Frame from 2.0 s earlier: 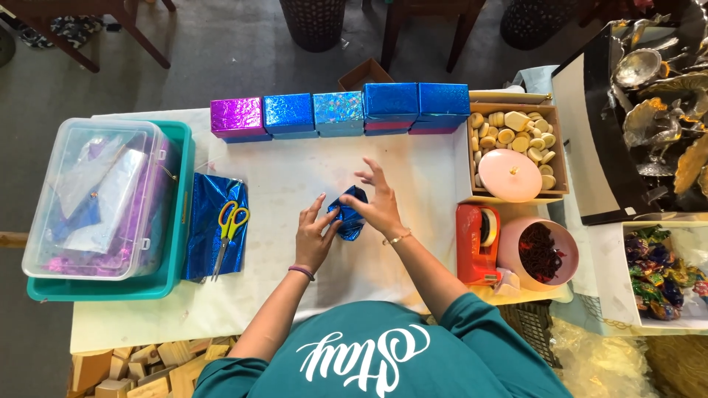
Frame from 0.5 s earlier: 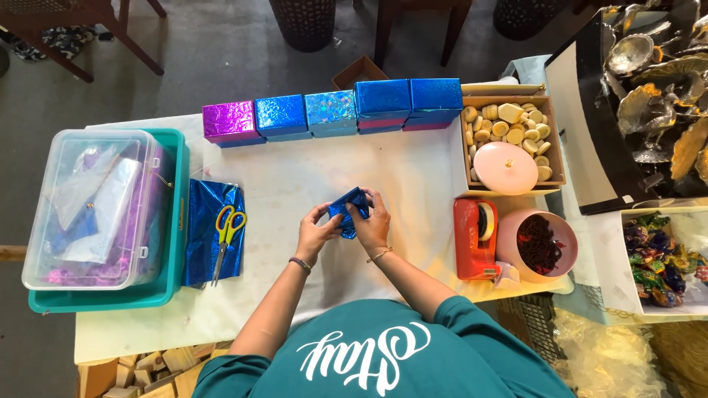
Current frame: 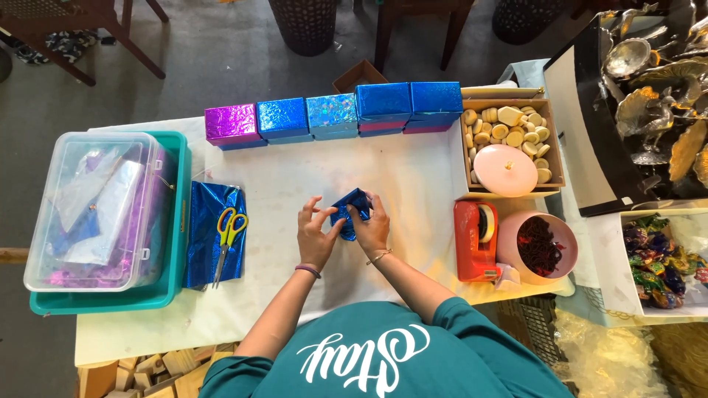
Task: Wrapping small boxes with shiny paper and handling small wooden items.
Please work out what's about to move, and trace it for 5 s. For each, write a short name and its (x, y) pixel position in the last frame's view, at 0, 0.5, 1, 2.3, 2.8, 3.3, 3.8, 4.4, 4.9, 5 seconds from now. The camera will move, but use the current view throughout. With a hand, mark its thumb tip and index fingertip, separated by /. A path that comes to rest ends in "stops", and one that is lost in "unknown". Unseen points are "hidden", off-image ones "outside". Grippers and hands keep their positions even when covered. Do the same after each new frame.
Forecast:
right hand: (348, 205)/(363, 192) (348, 205)/(364, 191) (347, 205)/(362, 191) (442, 209)/(476, 192) (403, 234)/(410, 222) (343, 205)/(355, 165) (357, 216)/(373, 199) (360, 206)/(365, 198) (358, 204)/(364, 203) (359, 208)/(363, 206)

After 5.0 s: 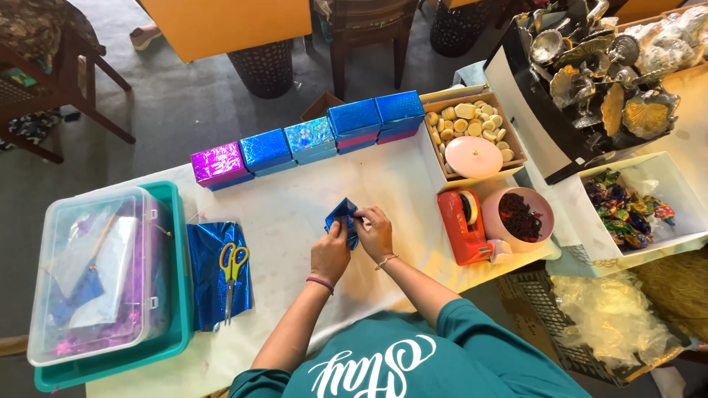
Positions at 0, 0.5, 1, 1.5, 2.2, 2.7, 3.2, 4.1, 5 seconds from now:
left hand: (343, 241)/(343, 219) (345, 242)/(340, 222) (351, 217)/(320, 192) (322, 224)/(323, 213) (324, 224)/(321, 208) (332, 224)/(328, 204) (336, 219)/(334, 212) (342, 228)/(346, 222) (327, 233)/(326, 212)
right hand: (353, 217)/(356, 215) (353, 222)/(360, 209) (354, 239)/(350, 226) (361, 234)/(353, 221) (362, 235)/(353, 220) (362, 235)/(351, 224) (360, 241)/(346, 223) (354, 244)/(348, 227) (357, 230)/(348, 218)

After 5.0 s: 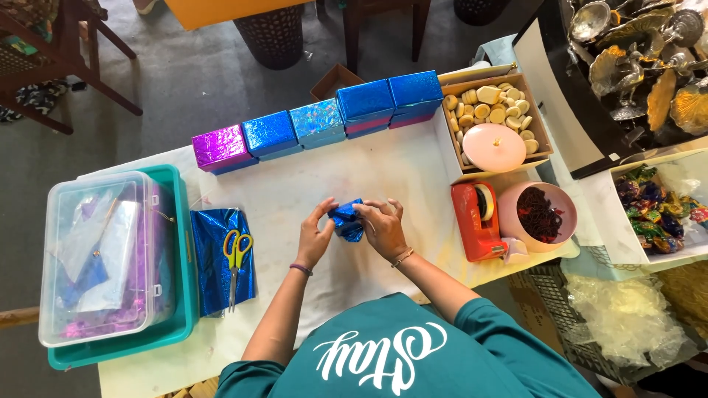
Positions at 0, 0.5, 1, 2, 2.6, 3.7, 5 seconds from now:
left hand: (333, 220)/(333, 198) (345, 227)/(347, 211) (346, 225)/(351, 218) (341, 233)/(345, 227) (352, 229)/(342, 210) (347, 221)/(336, 203) (348, 220)/(338, 202)
right hand: (364, 218)/(355, 206) (362, 218)/(357, 199) (368, 216)/(361, 208) (363, 221)/(367, 221) (358, 218)/(355, 204) (471, 219)/(471, 218) (502, 238)/(505, 238)

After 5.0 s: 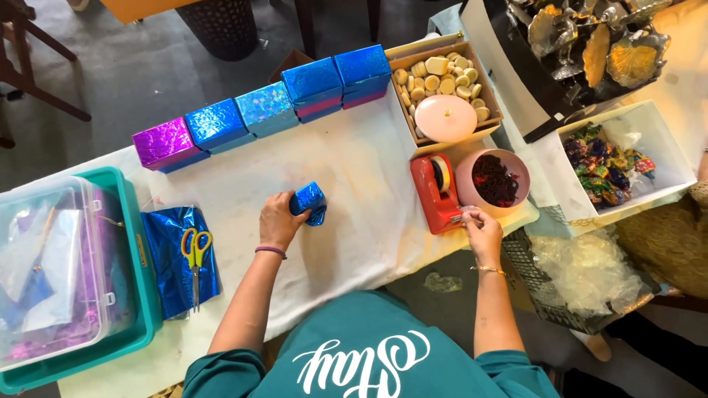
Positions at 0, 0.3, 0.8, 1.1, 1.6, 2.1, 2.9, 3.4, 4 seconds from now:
small box in shiny blue wrapping paper: (310, 203) (307, 203) (308, 202) (307, 202) (306, 199) (305, 200) (313, 196) (326, 213) (326, 216)
left hand: (307, 211)/(295, 194) (305, 211)/(292, 193) (306, 210)/(291, 193) (303, 205)/(289, 193) (305, 203)/(291, 191) (305, 204)/(292, 191) (295, 198)/(283, 197) (284, 224)/(281, 211) (295, 193)/(297, 179)
right hand: (463, 215)/(466, 215) (462, 222)/(461, 219) (459, 232)/(464, 226) (372, 230)/(380, 230) (315, 206)/(326, 206) (312, 201)/(327, 204) (356, 209)/(361, 209) (336, 222)/(339, 197) (336, 230)/(336, 204)

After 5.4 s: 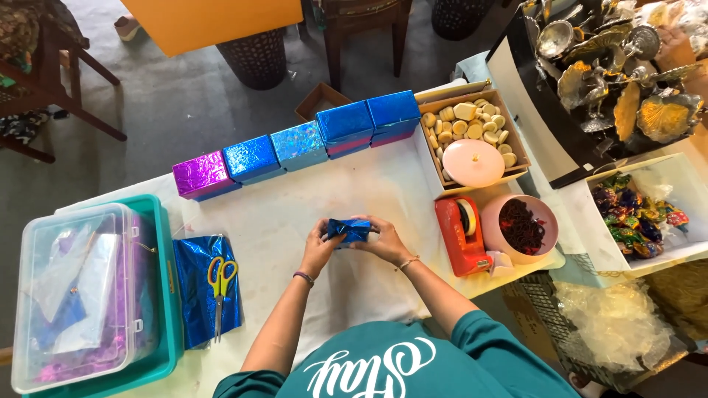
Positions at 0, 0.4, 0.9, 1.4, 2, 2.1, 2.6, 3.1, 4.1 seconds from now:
left hand: (344, 234)/(339, 227) (345, 235)/(338, 230) (346, 232)/(338, 228) (340, 252)/(336, 226) (342, 241)/(334, 226) (335, 231)/(334, 225) (329, 225)/(331, 221) (319, 218)/(282, 193) (331, 226)/(315, 206)
right hand: (352, 246)/(350, 220) (365, 212)/(367, 204) (355, 230)/(357, 220) (354, 233)/(356, 226) (346, 231)/(347, 225) (345, 229)/(347, 223) (340, 225)/(342, 217) (345, 224)/(348, 220) (343, 224)/(342, 217)

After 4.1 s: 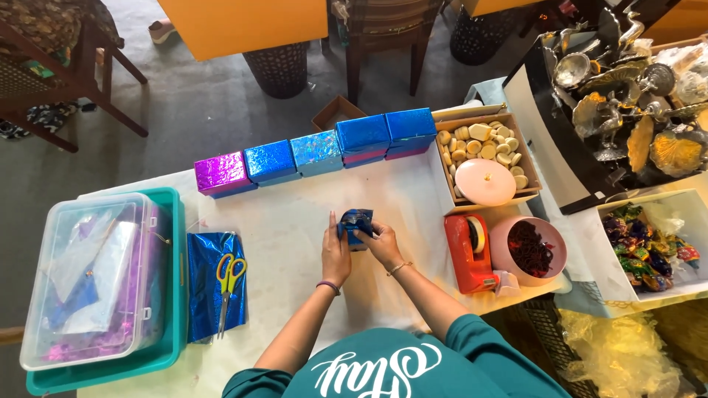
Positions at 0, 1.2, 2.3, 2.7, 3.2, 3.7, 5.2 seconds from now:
left hand: (345, 232)/(330, 211) (344, 237)/(330, 219) (342, 237)/(321, 222) (344, 235)/(345, 227) (347, 234)/(346, 228) (347, 235)/(346, 228) (350, 236)/(352, 232)
right hand: (355, 232)/(355, 224) (355, 230)/(364, 196) (346, 198)/(336, 195) (362, 243)/(367, 209) (370, 236)/(365, 213) (366, 230)/(369, 214) (358, 231)/(370, 187)

